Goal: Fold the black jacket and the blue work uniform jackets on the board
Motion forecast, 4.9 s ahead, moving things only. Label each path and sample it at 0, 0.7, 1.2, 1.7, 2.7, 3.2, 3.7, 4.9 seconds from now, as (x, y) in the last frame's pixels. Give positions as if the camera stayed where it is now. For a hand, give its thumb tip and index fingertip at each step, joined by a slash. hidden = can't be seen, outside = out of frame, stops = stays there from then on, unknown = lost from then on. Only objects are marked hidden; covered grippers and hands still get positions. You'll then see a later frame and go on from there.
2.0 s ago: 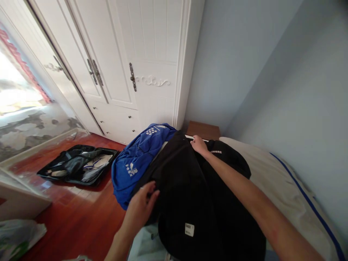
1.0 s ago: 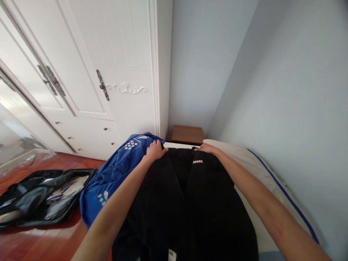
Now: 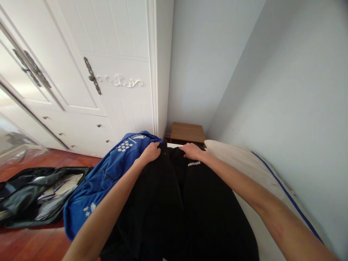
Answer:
black jacket with white sleeve stripes: (182, 203) (179, 203) (180, 198) (181, 200) (181, 201) (181, 211) (188, 226) (184, 229)
left hand: (160, 148)/(163, 148) (167, 151)/(170, 144) (171, 147)/(173, 139) (172, 153)/(174, 147) (167, 152)/(165, 148) (166, 147)/(167, 143) (136, 206)/(132, 187) (182, 184)/(180, 172)
right hand: (185, 156)/(179, 153) (186, 149)/(189, 147) (187, 154)/(188, 154) (175, 150)/(175, 149) (175, 152)/(171, 148) (181, 154)/(182, 142) (243, 216)/(242, 200) (312, 162)/(331, 172)

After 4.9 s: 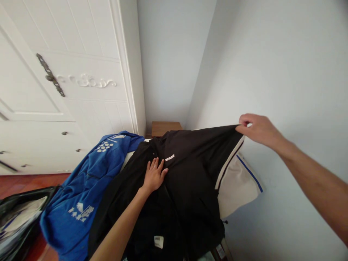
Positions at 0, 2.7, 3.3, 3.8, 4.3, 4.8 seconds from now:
black jacket with white sleeve stripes: (170, 196) (172, 192) (172, 189) (173, 191) (176, 191) (172, 188)
left hand: (166, 169)/(163, 160) (52, 137)/(67, 133) (70, 205)/(73, 203) (103, 207)/(95, 213) (119, 229)/(110, 235) unknown
right hand: (237, 127)/(244, 130) (150, 144)/(151, 142) (155, 144)/(156, 141) stops

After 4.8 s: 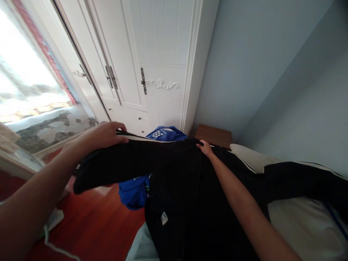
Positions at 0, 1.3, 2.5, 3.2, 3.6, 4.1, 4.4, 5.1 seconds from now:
black jacket with white sleeve stripes: (200, 196) (195, 187) (196, 185) (196, 195) (195, 197) (197, 194) (196, 191) (195, 190)
right hand: (197, 145)/(196, 142) (192, 136)/(195, 137) (206, 136)/(206, 135) (200, 180)/(201, 167) (212, 169)/(214, 159) (238, 163)/(239, 158) (250, 159)/(251, 161) (266, 177)/(272, 176)

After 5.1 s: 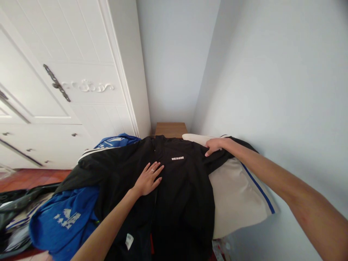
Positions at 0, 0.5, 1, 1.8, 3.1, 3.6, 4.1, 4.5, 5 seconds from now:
black jacket with white sleeve stripes: (157, 196) (157, 198) (158, 201) (152, 205) (163, 199) (161, 198) (159, 198) (159, 198) (159, 202)
left hand: (161, 178)/(164, 166) (163, 178)/(164, 167) (152, 191)/(152, 178) (106, 216)/(113, 205) (108, 257)/(114, 257) outside unknown
right hand: (207, 156)/(210, 153) (194, 157)/(191, 151) (156, 182)/(158, 169) (148, 194)/(148, 181) (140, 190)/(141, 179) (140, 190)/(141, 179) (139, 189)/(140, 180) (120, 181)/(120, 168) (124, 178)/(125, 168)

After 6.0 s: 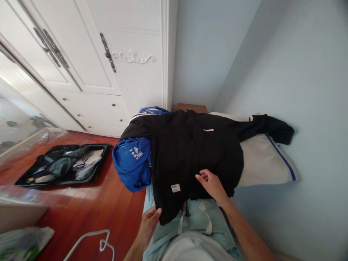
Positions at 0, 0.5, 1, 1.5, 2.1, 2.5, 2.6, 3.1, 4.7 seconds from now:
left hand: (162, 209)/(164, 213) (158, 187)/(151, 199) (162, 133)/(158, 129) (162, 134)/(157, 130) (162, 134)/(158, 129) (163, 133)/(159, 130) (168, 132)/(164, 130) (188, 145)/(185, 138) (189, 148)/(185, 137)
right hand: (195, 175)/(196, 172) (191, 182)/(193, 178) (191, 180)/(195, 175) (197, 185)/(197, 187) (201, 190)/(200, 191) (203, 154)/(201, 150) (196, 140)/(195, 137) (195, 131)/(196, 134) (199, 181)/(193, 180)

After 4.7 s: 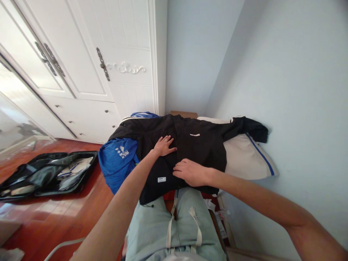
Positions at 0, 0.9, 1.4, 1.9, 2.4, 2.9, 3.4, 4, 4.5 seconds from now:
left hand: (176, 148)/(173, 139) (182, 152)/(179, 146) (177, 140)/(177, 134) (182, 143)/(181, 136) stops
right hand: (183, 178)/(177, 177) (194, 194)/(199, 193) (183, 157)/(181, 148) (203, 168)/(204, 155) unknown

